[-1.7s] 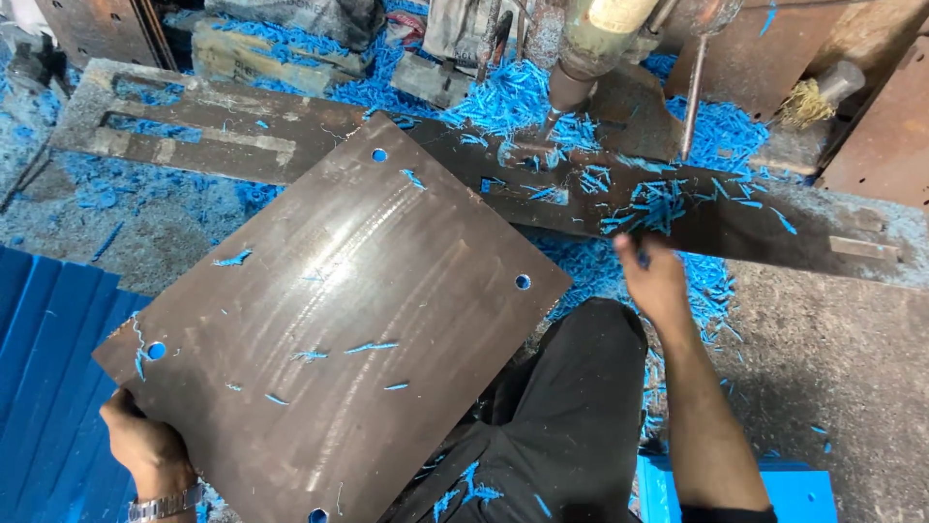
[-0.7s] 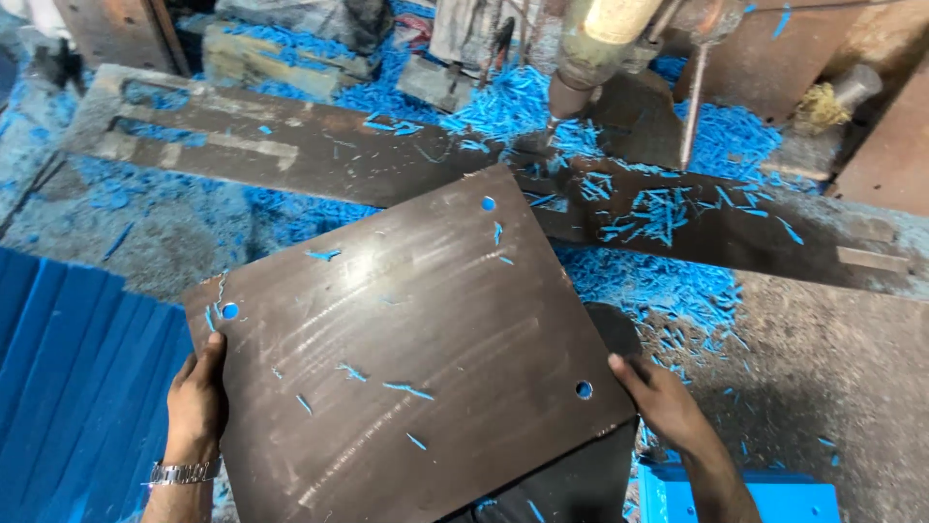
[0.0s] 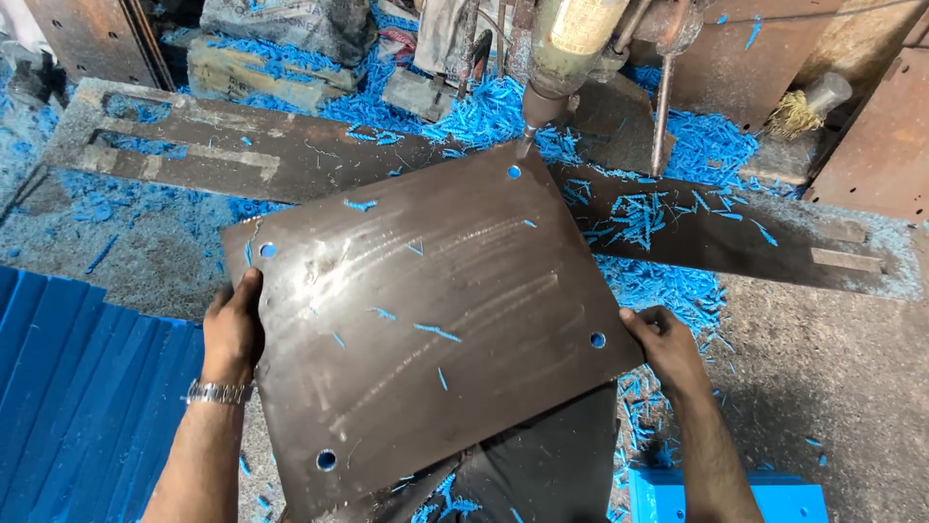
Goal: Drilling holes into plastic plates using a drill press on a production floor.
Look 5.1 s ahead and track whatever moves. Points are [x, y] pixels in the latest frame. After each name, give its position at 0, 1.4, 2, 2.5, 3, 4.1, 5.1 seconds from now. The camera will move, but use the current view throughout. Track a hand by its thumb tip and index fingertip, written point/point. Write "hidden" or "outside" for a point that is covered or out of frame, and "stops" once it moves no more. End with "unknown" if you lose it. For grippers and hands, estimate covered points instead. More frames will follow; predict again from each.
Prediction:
drill press feed lever: [662, 110] [662, 110] [662, 110] [662, 110] [656, 98] [704, 111] [693, 116]
left hand: [259, 269]/[248, 283] [514, 193]/[463, 134] [519, 194]/[468, 132] [519, 199]/[470, 138] [520, 201]/[472, 141] [529, 196]/[473, 137] [527, 197]/[470, 137]
right hand: [619, 313]/[630, 324] [639, 331]/[627, 331] [635, 333]/[621, 334] [708, 253]/[717, 264] outside/[893, 46] [727, 196]/[768, 187] [701, 208]/[735, 203]

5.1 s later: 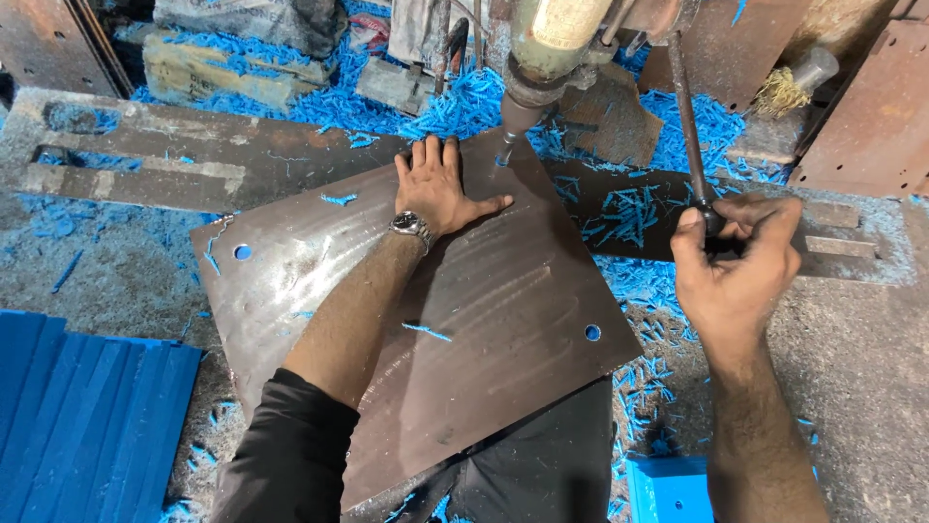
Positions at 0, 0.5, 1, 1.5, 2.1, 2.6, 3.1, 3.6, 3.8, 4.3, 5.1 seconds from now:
drill press feed lever: [688, 123] [686, 123] [679, 120] [675, 124] [671, 122] [662, 126] [657, 123] [654, 124] [652, 123] [644, 124] [637, 125]
right hand: [693, 215]/[730, 210] [685, 217]/[722, 217] [689, 204]/[713, 223] [677, 210]/[703, 231] [672, 213]/[694, 230] [657, 212]/[678, 223] [650, 212]/[667, 222] [639, 213]/[668, 206] [637, 213]/[663, 201] [624, 213]/[645, 206] [612, 208]/[636, 203]

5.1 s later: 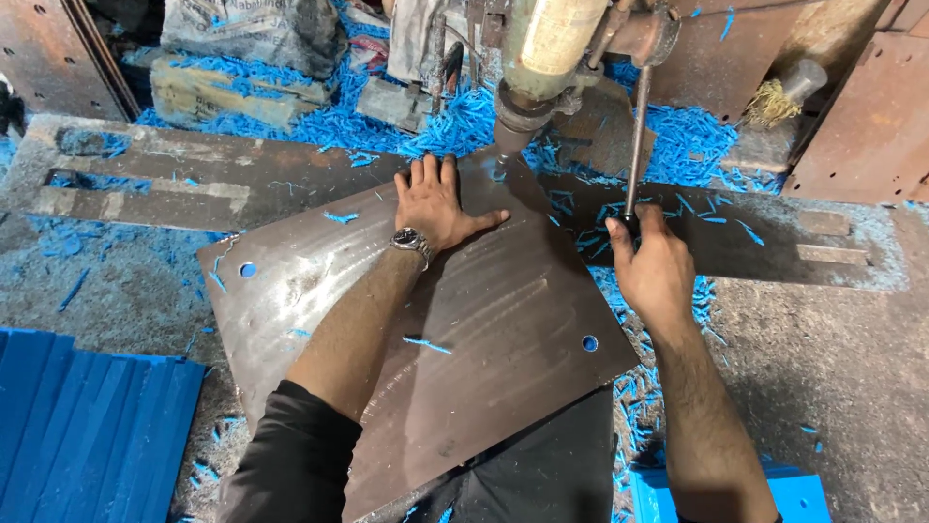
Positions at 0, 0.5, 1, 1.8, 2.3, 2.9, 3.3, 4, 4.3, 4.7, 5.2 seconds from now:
drill press feed lever: [637, 141] [637, 139] [633, 137] [634, 130] [629, 130] [630, 125] [627, 125] [626, 121] [627, 118] [623, 113] [626, 109]
right hand: [613, 224]/[637, 218] [611, 223]/[636, 216] [608, 219]/[632, 212] [601, 208]/[622, 204] [597, 199]/[617, 197] [595, 191]/[615, 191] [590, 184]/[610, 182] [588, 176]/[614, 163] [588, 169]/[613, 157] [585, 158]/[616, 143] [587, 151]/[616, 135]

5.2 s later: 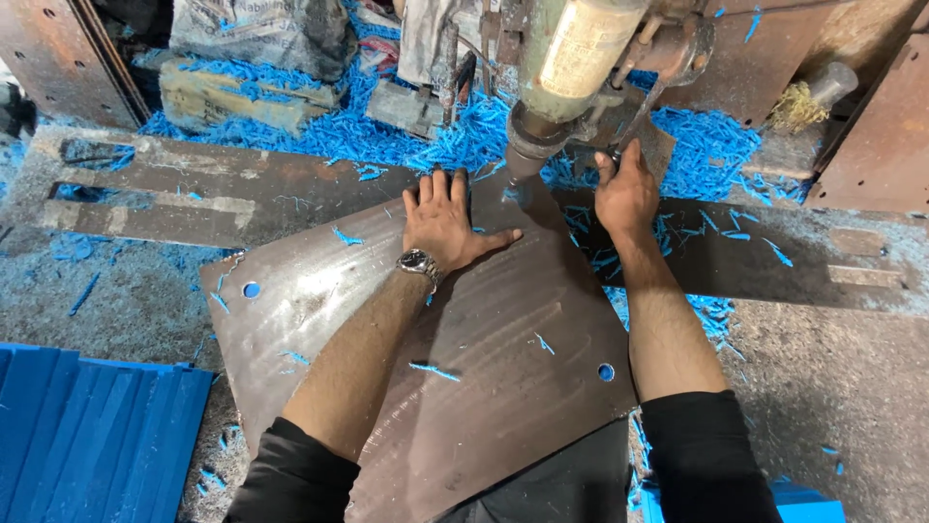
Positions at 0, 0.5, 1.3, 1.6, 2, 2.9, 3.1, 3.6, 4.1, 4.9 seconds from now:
brown metal template plate with blue plastic sheets: [427, 340] [426, 340] [428, 342] [426, 342] [423, 345] [426, 350] [424, 349] [426, 351] [429, 343] [434, 412]
drill press feed lever: [640, 116] [639, 110] [635, 98] [633, 92] [634, 83] [642, 77] [648, 77] [648, 82] [649, 123] [682, 164]
left hand: [513, 237]/[458, 169] [511, 237]/[459, 168] [512, 241]/[456, 170] [508, 239]/[455, 169] [506, 237]/[451, 169] [515, 241]/[450, 176] [511, 244]/[453, 171] [511, 249]/[454, 175] [517, 241]/[452, 178] [601, 321]/[545, 249]
right hand: [600, 159]/[629, 142] [599, 143]/[633, 127] [600, 125]/[635, 104] [603, 117]/[637, 90] [607, 112]/[633, 84] [629, 91]/[624, 89] [648, 72]/[627, 57] [606, 116]/[626, 113] outside/[863, 122] [759, 347]/[719, 348]

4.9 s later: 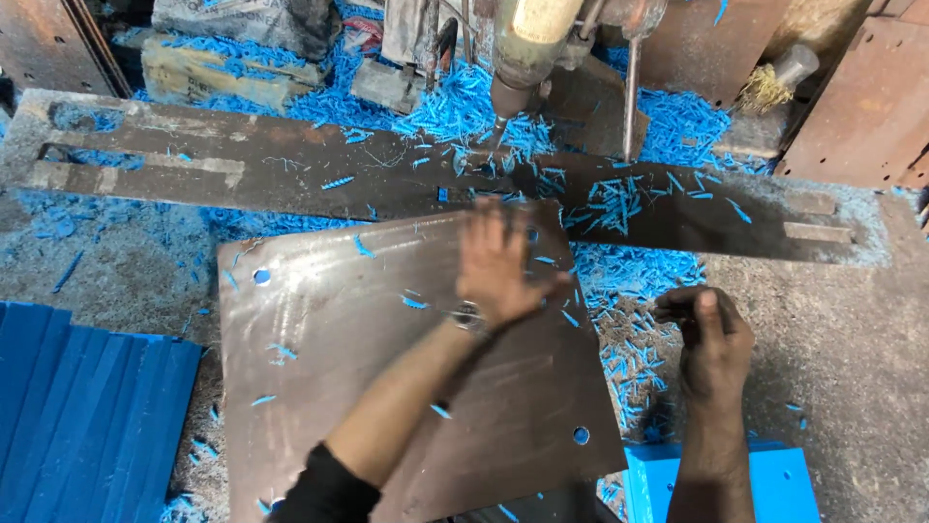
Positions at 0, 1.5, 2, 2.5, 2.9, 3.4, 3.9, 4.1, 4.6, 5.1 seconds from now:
brown metal template plate with blue plastic sheets: [414, 363] [396, 370] [442, 365] [482, 346] [455, 336] [410, 333] [417, 335] [421, 335] [393, 317] [352, 310]
left hand: [572, 278]/[521, 210] [222, 408]/[210, 391] outside/[263, 503] outside outside outside/[235, 490] [241, 517]/[244, 485] outside/[248, 483] [166, 383]/[170, 376] [203, 292]/[186, 321]
right hand: [713, 294]/[679, 298] [590, 522]/[611, 432] [645, 403]/[648, 428] [682, 373]/[673, 381] [661, 370]/[662, 375] [635, 397]/[624, 389] [637, 399]/[627, 398] [633, 388]/[629, 387] [542, 441]/[538, 449] [554, 335]/[566, 334]

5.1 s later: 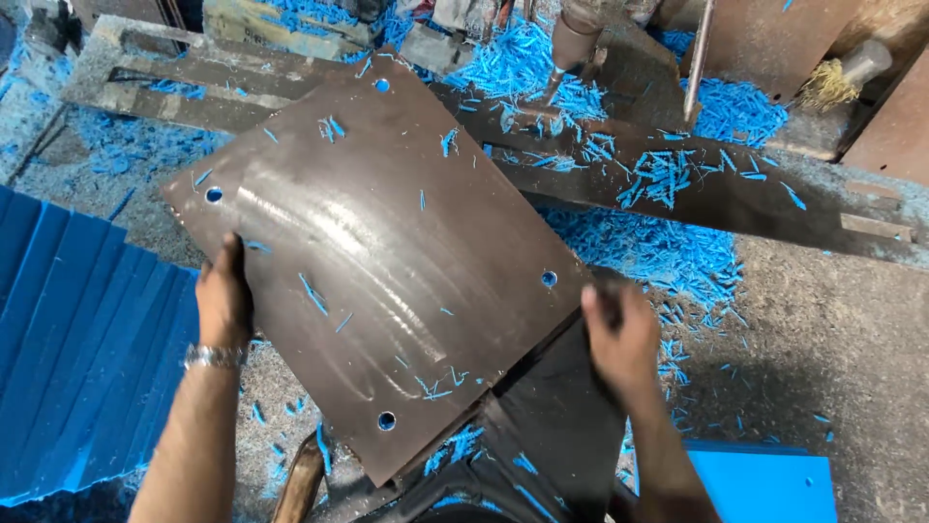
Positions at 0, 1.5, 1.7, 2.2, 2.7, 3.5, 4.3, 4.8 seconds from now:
brown metal template plate with blue plastic sheets: [380, 254] [454, 266] [455, 258] [450, 261] [460, 263] stops
drill press feed lever: [698, 58] [698, 58] [698, 58] [698, 58] [698, 58] [698, 58] [750, 33] [781, 18]
left hand: [239, 224]/[222, 255] [331, 223]/[310, 228] [336, 207]/[310, 217] [450, 185]/[425, 133] [519, 144]/[474, 81] [520, 144]/[475, 82] [517, 146]/[479, 84] [522, 141]/[475, 83]
right hand: [583, 293]/[596, 296] [600, 299]/[625, 298] [596, 284]/[616, 294] [548, 424]/[556, 386] [545, 429]/[532, 401] [535, 431]/[532, 404] unknown

